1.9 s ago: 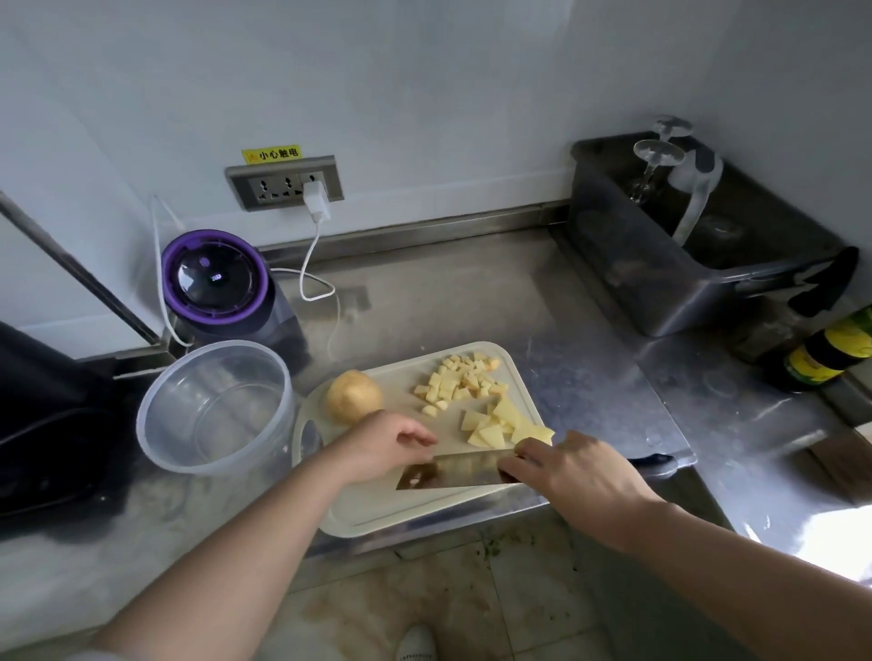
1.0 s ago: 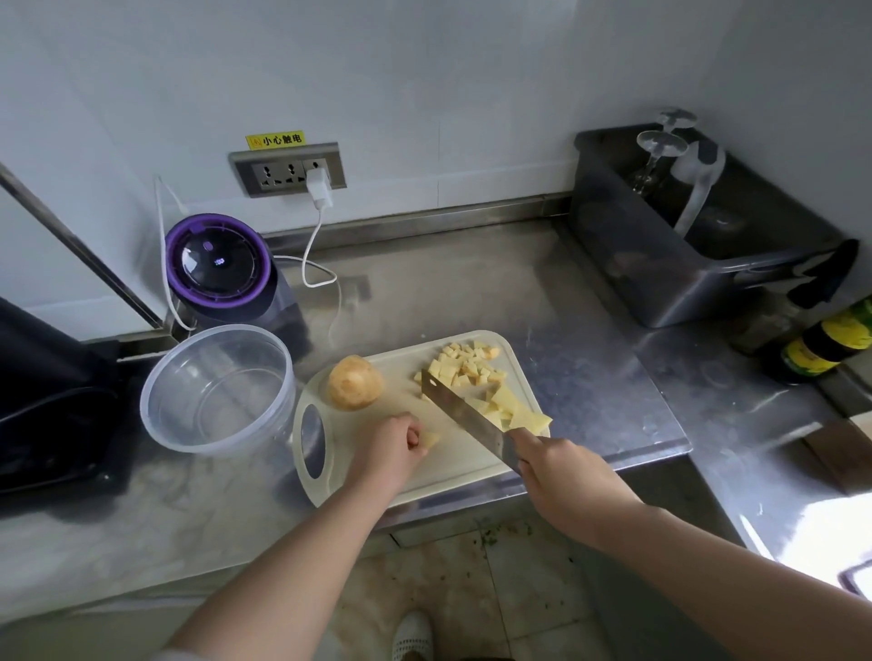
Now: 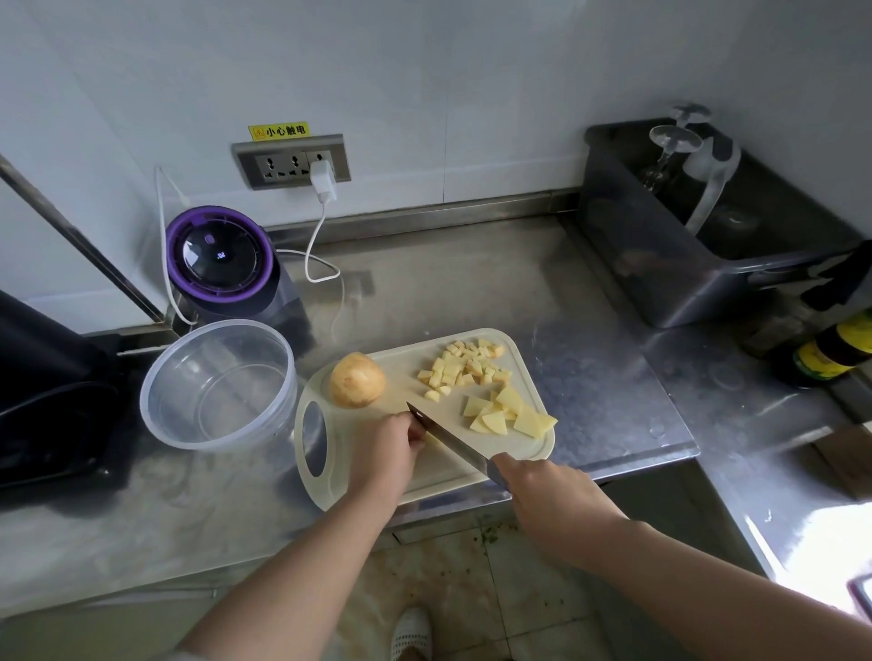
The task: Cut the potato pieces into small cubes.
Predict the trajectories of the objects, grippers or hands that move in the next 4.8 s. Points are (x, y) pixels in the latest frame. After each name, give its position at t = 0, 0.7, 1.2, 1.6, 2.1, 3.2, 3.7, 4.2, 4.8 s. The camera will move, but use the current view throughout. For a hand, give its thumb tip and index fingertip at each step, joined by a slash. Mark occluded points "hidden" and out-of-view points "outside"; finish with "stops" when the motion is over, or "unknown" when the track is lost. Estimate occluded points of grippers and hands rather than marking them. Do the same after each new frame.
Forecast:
kitchen knife: (466, 451) (478, 444) (495, 428) (458, 451) (452, 452) (473, 415) (534, 388) (528, 404) (453, 448)
small potato strips: (422, 436) (430, 434) (431, 432) (425, 438) (421, 438) (432, 413) hidden hidden hidden
wedge-shaped potato slice: (495, 423) (495, 423) (495, 423) (495, 423) (495, 423) hidden (489, 411) (460, 438) (411, 456)
left hand: (420, 437)/(421, 430) (420, 434)/(420, 429) (432, 436)/(423, 424) (426, 438)/(414, 427) (425, 432)/(413, 423) (434, 413)/(425, 412) (498, 412)/(491, 387) (453, 437)/(461, 428) (429, 464)/(412, 430)
right hand: (525, 483)/(491, 460) (532, 481)/(508, 460) (537, 463)/(519, 437) (519, 499)/(486, 472) (509, 499)/(478, 467) (519, 454)/(498, 423) (575, 418)/(563, 403) (564, 435)/(555, 423) (500, 483)/(477, 457)

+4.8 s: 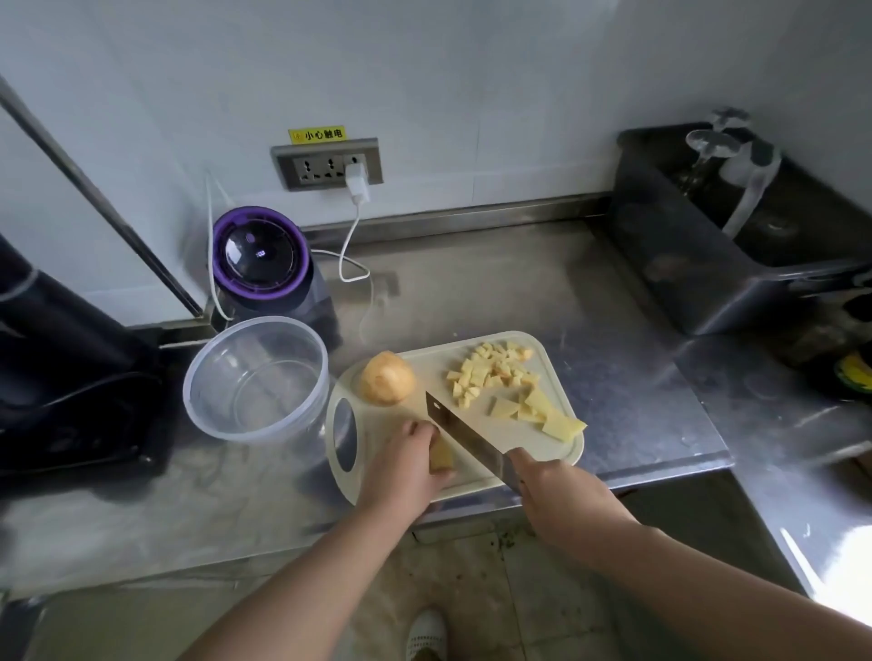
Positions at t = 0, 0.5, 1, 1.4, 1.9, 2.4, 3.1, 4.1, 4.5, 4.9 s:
kitchen knife: (482, 448) (491, 453) (493, 448) (501, 442) (504, 444) (501, 445) (496, 442) (488, 442) (484, 443) (482, 446)
wedge-shaped potato slice: (440, 455) (440, 461) (442, 452) (442, 460) (448, 458) (450, 456) (450, 444) (459, 435) stops
left hand: (458, 463)/(441, 430) (452, 461)/(439, 436) (446, 459)/(436, 424) (435, 458)/(437, 439) (453, 472)/(449, 441) (461, 458)/(448, 424) (451, 449)/(444, 429) (452, 438)/(448, 426) stops
right hand: (530, 485)/(507, 458) (530, 491)/(512, 462) (533, 484)/(517, 461) (539, 475)/(524, 448) (543, 473)/(529, 452) (539, 475)/(526, 454) (543, 474)/(522, 451) (544, 476)/(512, 446) (546, 482)/(513, 452) (543, 482)/(507, 446)

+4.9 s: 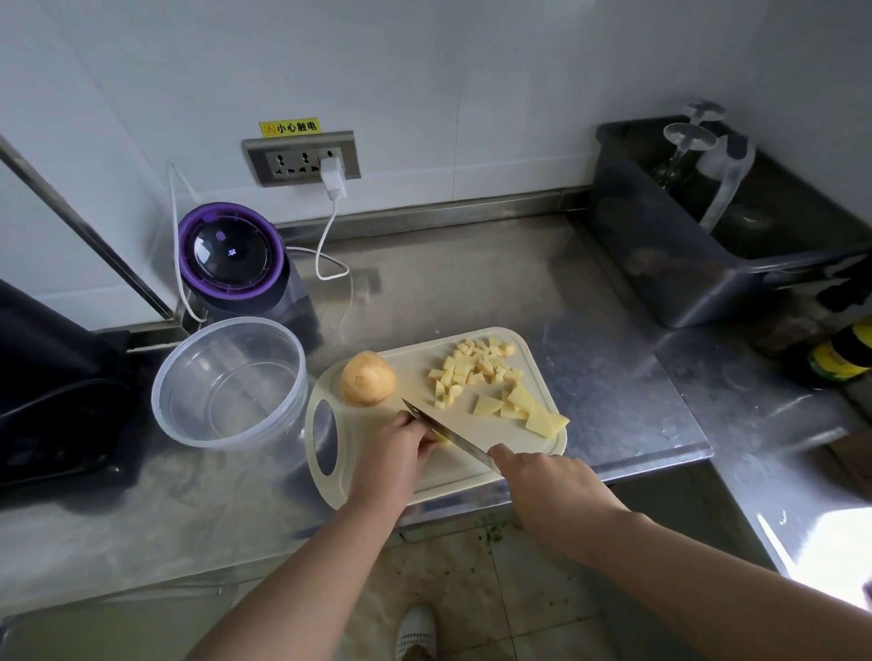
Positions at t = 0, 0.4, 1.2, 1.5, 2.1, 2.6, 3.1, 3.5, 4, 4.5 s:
kitchen knife: (465, 446) (464, 450) (458, 448) (460, 451) (492, 423) (503, 423) (490, 431) (492, 451) (477, 436) (474, 435)
left hand: (436, 432)/(435, 423) (431, 437)/(434, 429) (427, 438)/(429, 430) (421, 440)/(427, 433) (425, 432)/(414, 416) (430, 403)/(420, 398) (427, 411)/(422, 405) (428, 410)/(422, 402) (421, 409)/(414, 409) (426, 407)/(419, 410)
right hand: (527, 480)/(490, 444) (516, 491)/(488, 458) (522, 489)/(489, 462) (510, 496)/(484, 462) (532, 460)/(519, 435) (541, 456)/(530, 435) (543, 465)/(520, 442) (542, 480)/(523, 468) (527, 469)/(502, 438) (522, 477)/(497, 443)

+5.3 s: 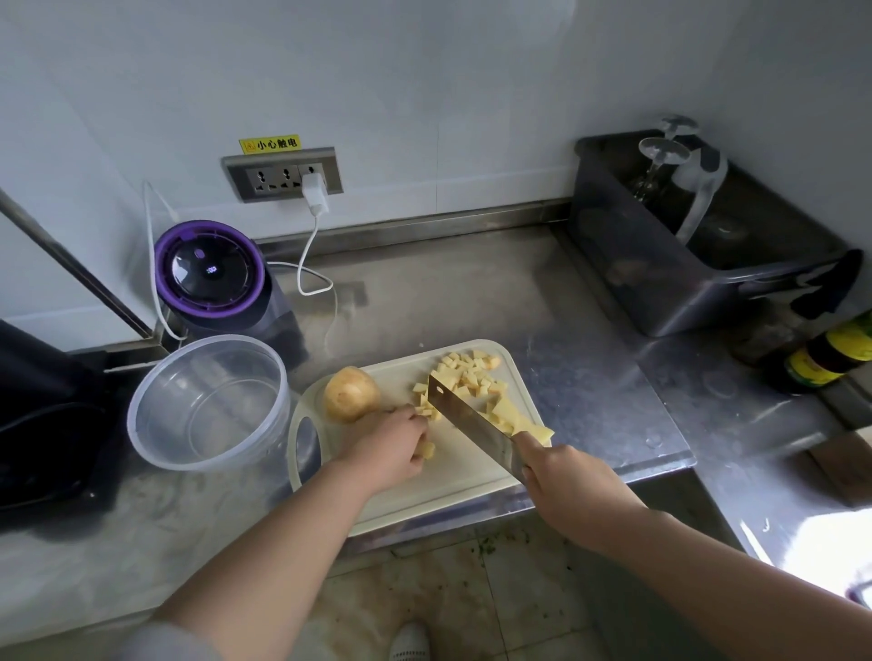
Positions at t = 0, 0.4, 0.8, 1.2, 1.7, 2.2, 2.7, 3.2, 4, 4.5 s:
kitchen knife: (486, 435) (462, 459) (456, 465) (453, 468) (439, 472) (438, 476) (494, 405) (548, 387) (578, 396) (511, 425)
wedge-shaped potato slice: (425, 448) (407, 452) (406, 451) (406, 452) (400, 456) (405, 450) (420, 413) hidden hidden hidden
flat potato slice: (471, 419) (471, 419) (471, 419) (471, 419) (471, 419) (471, 419) (471, 419) (477, 420) (449, 446) (429, 464)
left hand: (426, 445)/(427, 426) (417, 453)/(402, 435) (411, 459)/(400, 445) (409, 461)/(401, 454) (407, 455)/(404, 459) (402, 460)/(397, 455) (417, 415)/(412, 406) (473, 418)/(473, 397) (515, 404)/(488, 387) (427, 465)/(443, 430)
right hand: (528, 464)/(512, 434) (522, 497)/(494, 472) (512, 504)/(484, 479) (515, 505)/(478, 478) (506, 519)/(467, 484) (491, 523)/(459, 483) (531, 436)/(516, 406) (587, 418)/(583, 415) (612, 427)/(609, 424) (548, 452)/(542, 442)

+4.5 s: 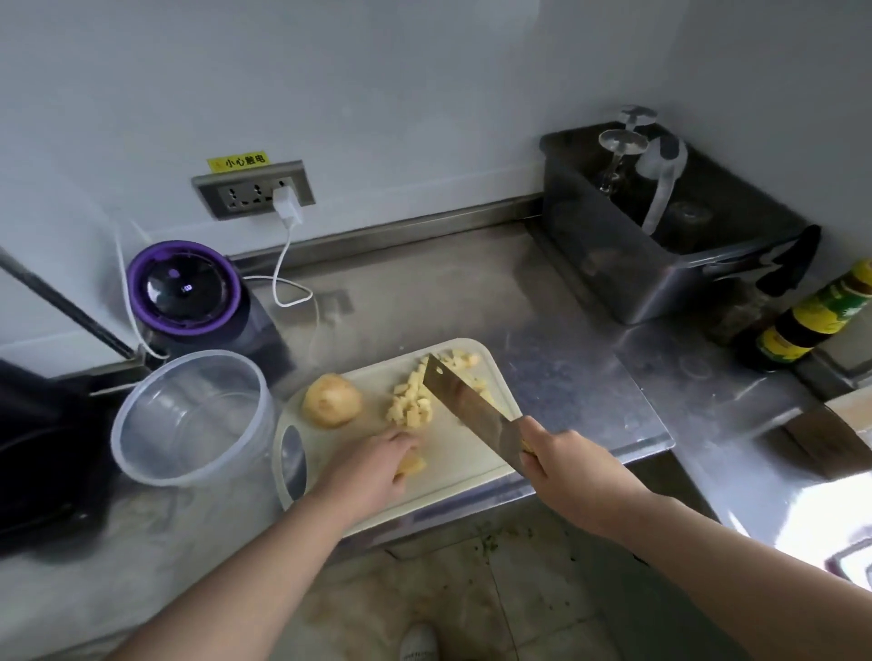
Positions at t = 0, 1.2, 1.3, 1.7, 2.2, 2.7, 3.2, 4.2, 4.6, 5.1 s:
kitchen knife: (485, 420) (418, 461) (417, 461) (412, 457) (415, 454) (411, 466) (417, 468) (408, 476) (424, 440) (441, 437)
flat potato slice: (410, 463) (387, 462) (386, 463) (387, 462) (389, 463) (387, 465) (389, 466) (386, 458) stops
left hand: (409, 465)/(423, 429) (386, 462)/(386, 445) (386, 465)/(386, 451) (381, 472)/(381, 465) (385, 486)/(384, 474) (386, 478)/(384, 472) (383, 477)/(378, 475) (368, 502)/(370, 490) (383, 465)/(376, 437) (387, 462)/(374, 424)
right hand: (521, 444)/(517, 435) (468, 489)/(441, 461) (471, 490)/(440, 460) (473, 482)/(442, 455) (475, 479)/(442, 446) (473, 496)/(435, 460) (469, 503)/(439, 468) (463, 512)/(430, 480) (475, 469)/(456, 448) (478, 464)/(466, 437)

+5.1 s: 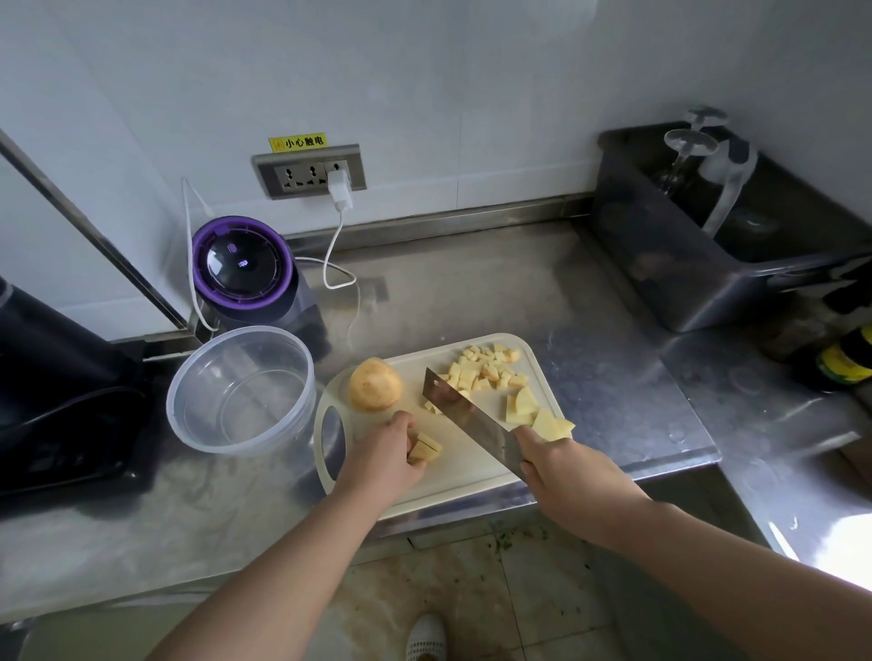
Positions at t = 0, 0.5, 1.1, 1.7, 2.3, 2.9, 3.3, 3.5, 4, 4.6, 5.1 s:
kitchen knife: (485, 429) (518, 424) (508, 454) (503, 461) (502, 443) (478, 454) (468, 456) (464, 449) (457, 461) (457, 463) (456, 469)
flat potato slice: (425, 448) (464, 440) (463, 437) (461, 438) (427, 445) (431, 444) (428, 447) (432, 445) (427, 448) (426, 451) (426, 442)
left hand: (427, 449)/(415, 410) (472, 433)/(461, 423) (464, 438)/(460, 418) (463, 435)/(453, 420) (414, 451)/(432, 418) (436, 446)/(424, 437) (435, 450)/(420, 441) (433, 449)/(423, 445) (426, 450)/(419, 443) stops
right hand: (523, 459)/(510, 431) (554, 452)/(544, 427) (574, 495)/(539, 472) (561, 505)/(529, 475) (562, 475)/(536, 454) (534, 492)/(504, 466) (525, 504)/(494, 473) (530, 499)/(497, 467) (515, 512)/(483, 473) (521, 509)/(486, 479) (509, 517)/(480, 477)

